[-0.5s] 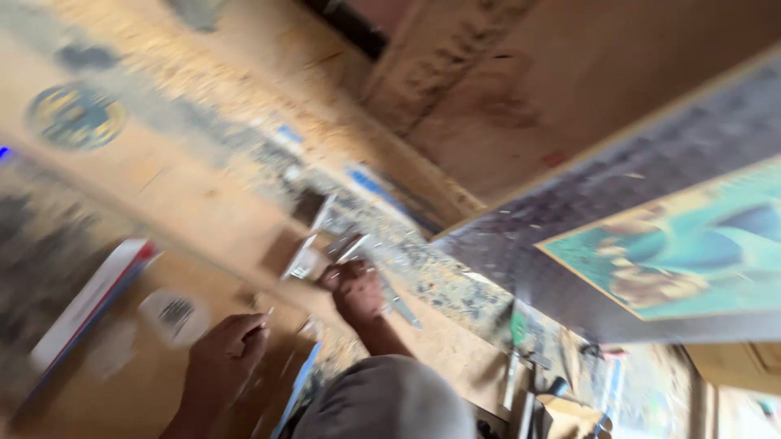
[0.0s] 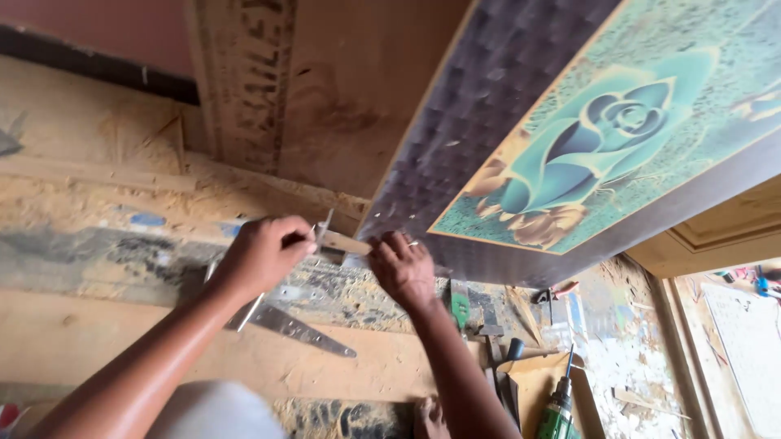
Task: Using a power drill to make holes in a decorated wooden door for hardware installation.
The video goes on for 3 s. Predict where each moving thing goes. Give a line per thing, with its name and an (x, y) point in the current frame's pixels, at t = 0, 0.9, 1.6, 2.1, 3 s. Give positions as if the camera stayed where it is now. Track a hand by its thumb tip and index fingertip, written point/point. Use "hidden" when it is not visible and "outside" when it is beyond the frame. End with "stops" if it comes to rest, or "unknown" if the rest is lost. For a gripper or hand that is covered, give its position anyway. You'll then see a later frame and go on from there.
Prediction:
metal T-hinge: (347, 244) (393, 213) (397, 213) (397, 212) (391, 216)
left hand: (310, 245)/(306, 240) (370, 216)/(363, 210) (375, 236)/(377, 230) (365, 238)/(371, 231) (377, 216)/(364, 178)
right hand: (368, 253)/(369, 244) (414, 223)/(418, 209) stops

